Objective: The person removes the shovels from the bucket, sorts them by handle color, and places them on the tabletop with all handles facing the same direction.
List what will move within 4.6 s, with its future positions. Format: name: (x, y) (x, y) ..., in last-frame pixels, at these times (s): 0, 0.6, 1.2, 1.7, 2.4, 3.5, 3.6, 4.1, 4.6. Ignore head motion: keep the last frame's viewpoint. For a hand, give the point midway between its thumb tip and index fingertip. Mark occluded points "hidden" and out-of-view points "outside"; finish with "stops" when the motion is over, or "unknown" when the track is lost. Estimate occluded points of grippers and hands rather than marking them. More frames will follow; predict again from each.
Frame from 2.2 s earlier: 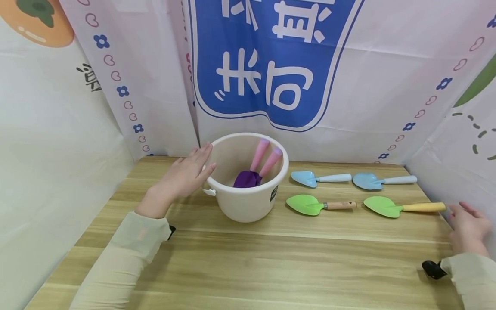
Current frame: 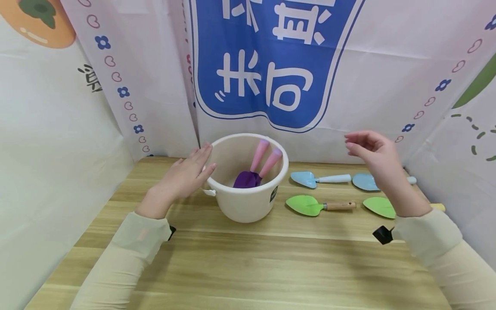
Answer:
purple shovel with pink handle: (253, 169) (253, 169) (253, 169) (253, 169) (254, 170) (246, 170) stops
right hand: (337, 142) (292, 152) (262, 147) (255, 142) (253, 147) (241, 147) (240, 148) stops

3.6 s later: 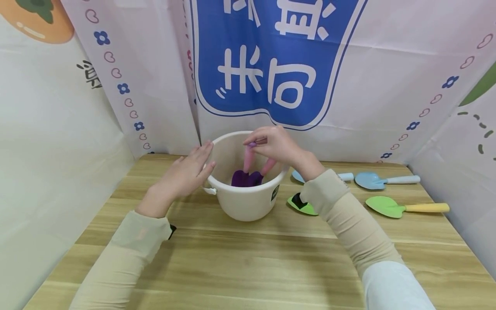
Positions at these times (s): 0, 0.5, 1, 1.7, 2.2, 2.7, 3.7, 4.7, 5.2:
purple shovel with pink handle: (246, 170) (244, 173) (246, 170) (255, 160) (269, 153) (283, 152) (329, 162) (347, 189) (340, 210)
right hand: (241, 146) (236, 149) (238, 147) (265, 139) (290, 135) (313, 135) (372, 150) (387, 188) (377, 207)

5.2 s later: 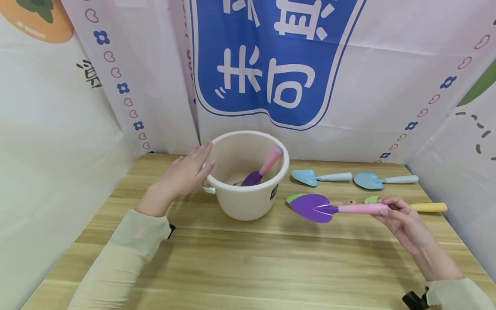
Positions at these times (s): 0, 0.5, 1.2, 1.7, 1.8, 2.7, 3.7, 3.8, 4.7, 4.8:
purple shovel with pink handle: (339, 209) (332, 227) (330, 232) (327, 233) stops
right hand: (375, 207) (366, 220) (361, 224) (360, 224) (359, 225) (355, 231) (363, 192) (361, 185) (307, 150) (301, 151)

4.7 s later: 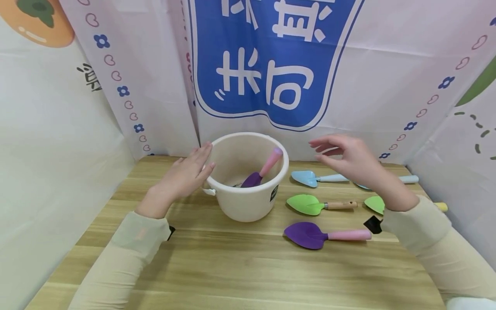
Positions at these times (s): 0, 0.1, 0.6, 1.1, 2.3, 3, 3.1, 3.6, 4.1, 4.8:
purple shovel with pink handle: (262, 174) (262, 174) (262, 174) (261, 174) (252, 171) (259, 158) (261, 154) (274, 144) (294, 142) (334, 147)
right hand: (306, 151) (300, 152) (276, 152) (269, 151) (248, 150) (266, 138) (270, 134) (294, 122) (326, 117) (379, 125)

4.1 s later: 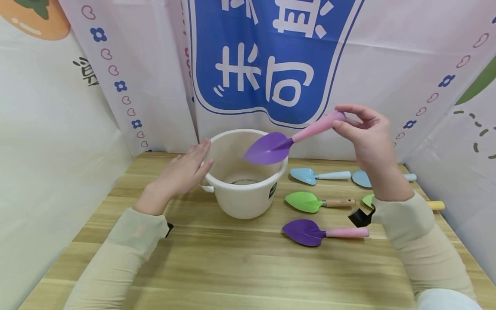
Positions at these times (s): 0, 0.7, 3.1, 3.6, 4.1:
purple shovel with pink handle: (294, 139) (334, 145) (432, 218) (428, 226) (425, 233)
right hand: (327, 114) (380, 123) (473, 215) unknown

